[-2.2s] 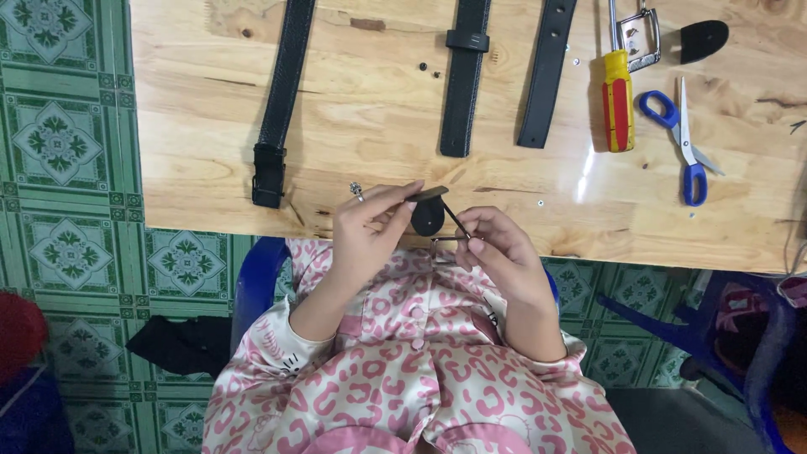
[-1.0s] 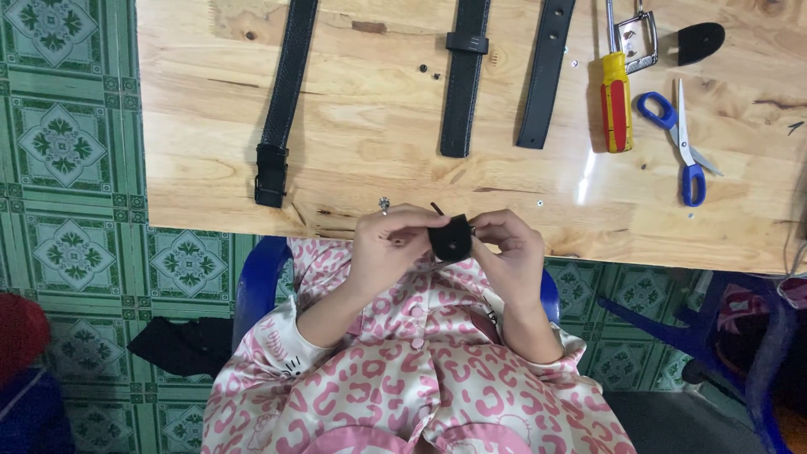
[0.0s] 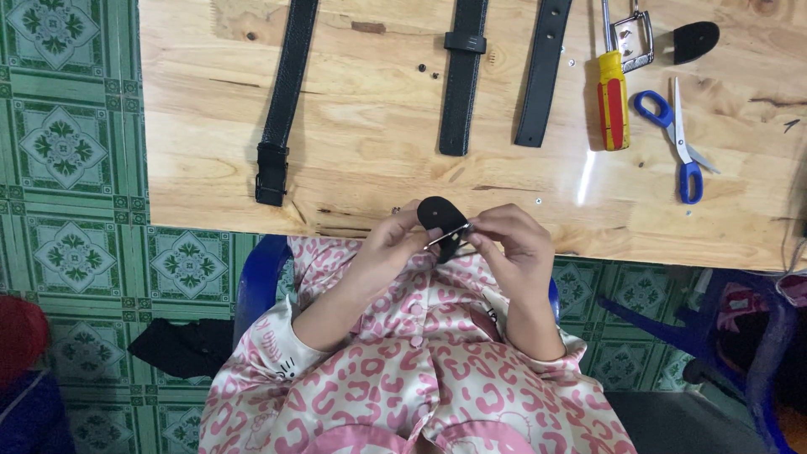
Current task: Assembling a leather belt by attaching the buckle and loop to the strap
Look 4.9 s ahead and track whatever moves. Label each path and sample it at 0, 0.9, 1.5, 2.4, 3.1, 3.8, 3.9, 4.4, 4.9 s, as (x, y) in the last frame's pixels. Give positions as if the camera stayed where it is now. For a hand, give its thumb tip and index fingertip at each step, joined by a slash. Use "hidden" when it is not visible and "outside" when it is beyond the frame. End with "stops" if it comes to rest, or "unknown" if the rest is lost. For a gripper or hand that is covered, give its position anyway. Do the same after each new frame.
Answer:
black oval leather tab: (444, 227) (445, 232) (437, 233) (441, 244) (432, 223) (456, 176) (466, 166) (476, 159) (474, 172)
metal belt buckle: (458, 242) (458, 235) (455, 239) (455, 237) (450, 220) (472, 197) (478, 189) (475, 187) (473, 194)
left hand: (442, 232)/(452, 217) (447, 235)/(452, 216) (446, 238)/(443, 225) (445, 244)/(442, 226) (431, 223)/(425, 203) (447, 180)/(436, 164) (444, 155)/(449, 143) (464, 148)/(463, 130) (460, 190)/(457, 155)
right hand: (471, 235)/(474, 222) (468, 227)/(472, 217) (463, 230)/(466, 215) (462, 232)/(458, 219) (465, 238)/(468, 210) (477, 211)/(497, 193) (483, 205)/(505, 192) (475, 202)/(500, 191) (473, 213)/(500, 197)

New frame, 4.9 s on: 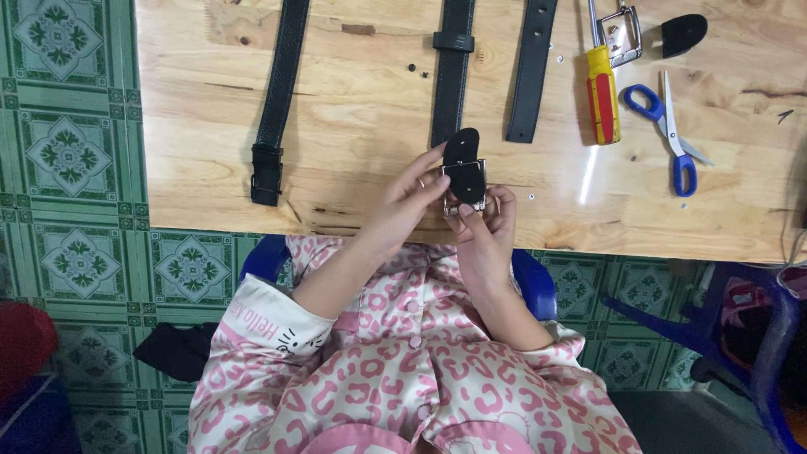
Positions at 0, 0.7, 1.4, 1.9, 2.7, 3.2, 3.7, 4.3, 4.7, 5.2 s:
black oval leather tab: (463, 165) (434, 186) (379, 170) (388, 182) (437, 186) (442, 170) (446, 174) (452, 176) stops
metal belt buckle: (464, 188) (443, 199) (398, 177) (405, 187) (447, 189) (450, 173) (456, 171) (462, 170) stops
small dark screw fastener: (411, 67) (411, 67) (411, 67) (425, 100) (448, 150) (447, 134) hidden hidden hidden hidden
left hand: (449, 183)/(447, 149) (434, 176)/(439, 166) (380, 161)/(383, 155) (388, 171)/(393, 169) (437, 173)/(440, 167) (439, 152)/(443, 159) (445, 147)/(452, 150) (449, 157)/(448, 164) (450, 155)/(445, 168) (456, 151)/(438, 176)
right hand: (465, 207)/(491, 190) (434, 220)/(458, 202) (463, 145)/(461, 123) (406, 51)/(408, 54) (447, 147)/(451, 139) (455, 123)/(447, 119) (454, 147)/(462, 135) (460, 151)/(460, 147) stops

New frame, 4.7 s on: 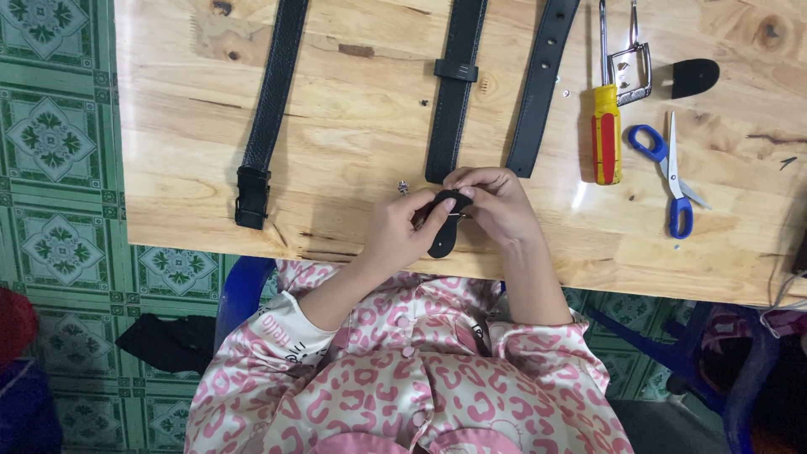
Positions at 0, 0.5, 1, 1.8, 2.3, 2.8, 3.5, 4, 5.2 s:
black oval leather tab: (445, 223) (446, 226) (440, 218) (439, 236) (413, 217) (442, 212) (448, 208) (457, 205) (457, 180)
metal belt buckle: (456, 219) (457, 225) (448, 218) (446, 234) (420, 238) (449, 216) (458, 206) (460, 201) (454, 204)
black leather strap with keeper loop: (454, 93) (454, 93) (454, 93) (454, 93) (452, 90) (459, 84) (463, 78) (470, 82) (473, 85)
left hand: (445, 202)/(440, 214) (452, 203)/(431, 225) (448, 198)/(428, 218) (442, 212)/(444, 210) (412, 196)/(416, 199) (445, 180)/(450, 180) (444, 174)/(453, 178) (442, 175)/(457, 176) (451, 172)/(454, 166)
right hand: (460, 193)/(457, 190) (458, 199)/(458, 194) (470, 203)/(456, 189) (454, 204)/(453, 205) (436, 168)/(438, 164) (455, 181)/(457, 174) (467, 175)/(461, 169) (460, 171)/(465, 148) (460, 173)/(466, 167)

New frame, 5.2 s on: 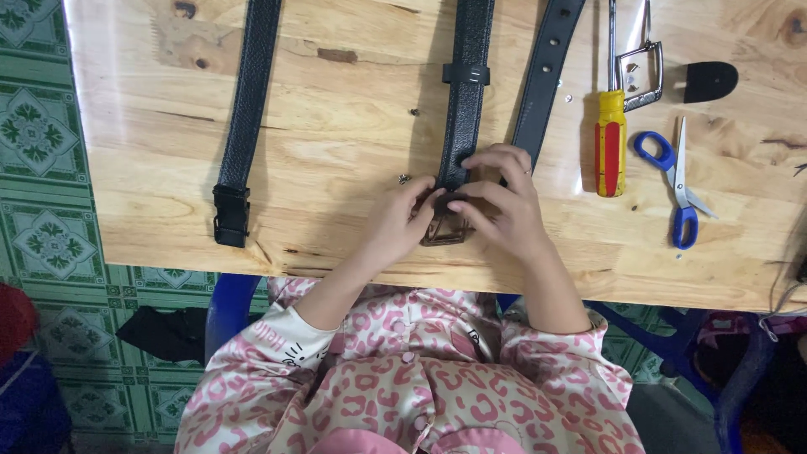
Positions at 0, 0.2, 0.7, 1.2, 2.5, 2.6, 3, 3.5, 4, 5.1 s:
black oval leather tab: (446, 204) (453, 198) (451, 196) (451, 197) (449, 182) stops
left hand: (441, 194)/(445, 187) (434, 197)/(444, 192) (437, 191)/(438, 192) (441, 192)/(437, 187) (437, 188)/(437, 174) (436, 187)/(438, 171) (438, 184)/(444, 169) (441, 184)/(442, 166) (437, 187)/(440, 171) (439, 194)/(444, 174)
right hand: (450, 200)/(456, 193) (457, 190)/(470, 185) (457, 188)/(479, 179) (465, 182)/(483, 170) (454, 177)/(456, 160) (449, 179)/(451, 158) (463, 171)/(461, 160) (461, 165)/(460, 158) (461, 164)/(456, 162) (451, 185)/(449, 170)

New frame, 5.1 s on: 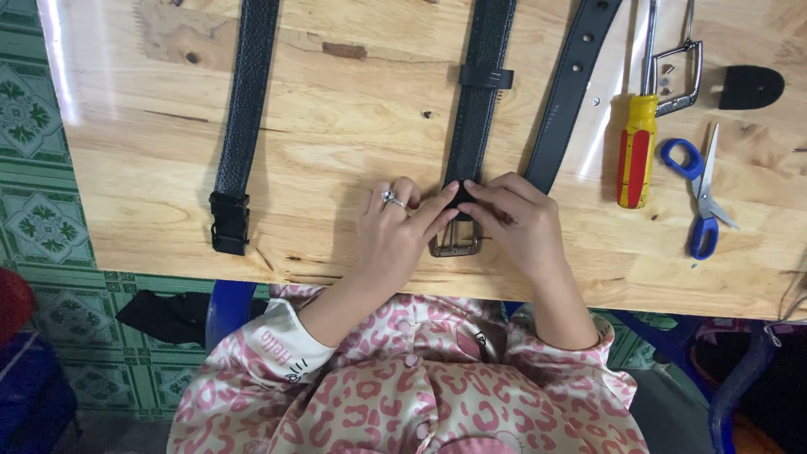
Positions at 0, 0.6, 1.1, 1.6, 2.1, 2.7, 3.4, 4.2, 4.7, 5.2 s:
black oval leather tab: (462, 202) (462, 203) (460, 199) (458, 208) (454, 209) (454, 205) (456, 190) (460, 182) stops
small dark screw fastener: (426, 115) (426, 115) (426, 115) (426, 115) (444, 149) (465, 189) (465, 185) (466, 181) hidden hidden
left hand: (453, 210)/(458, 189) (454, 211)/(458, 190) (452, 206)/(456, 187) (451, 212)/(452, 193) (449, 214)/(452, 193) (449, 207)/(450, 187) (452, 195)/(452, 177) (452, 188)/(454, 172) stops
right hand: (465, 201)/(464, 186) (467, 204)/(469, 188) (468, 201)/(469, 187) (471, 155)/(463, 146) (433, 126)/(431, 123) (458, 203)/(464, 195) (481, 193)/(480, 185) (477, 181)/(478, 173) (475, 179)/(470, 170) (472, 176)/(475, 176)

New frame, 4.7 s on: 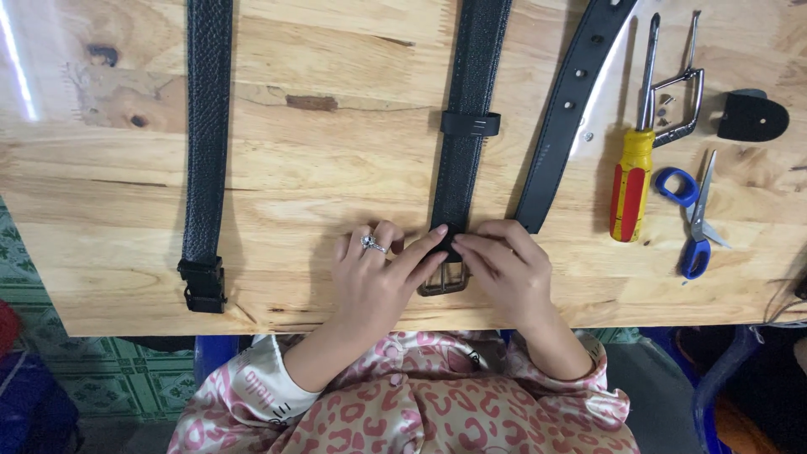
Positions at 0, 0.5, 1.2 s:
right hand: (463, 235)/(457, 229) (459, 235)/(462, 236) (461, 257)/(450, 248)

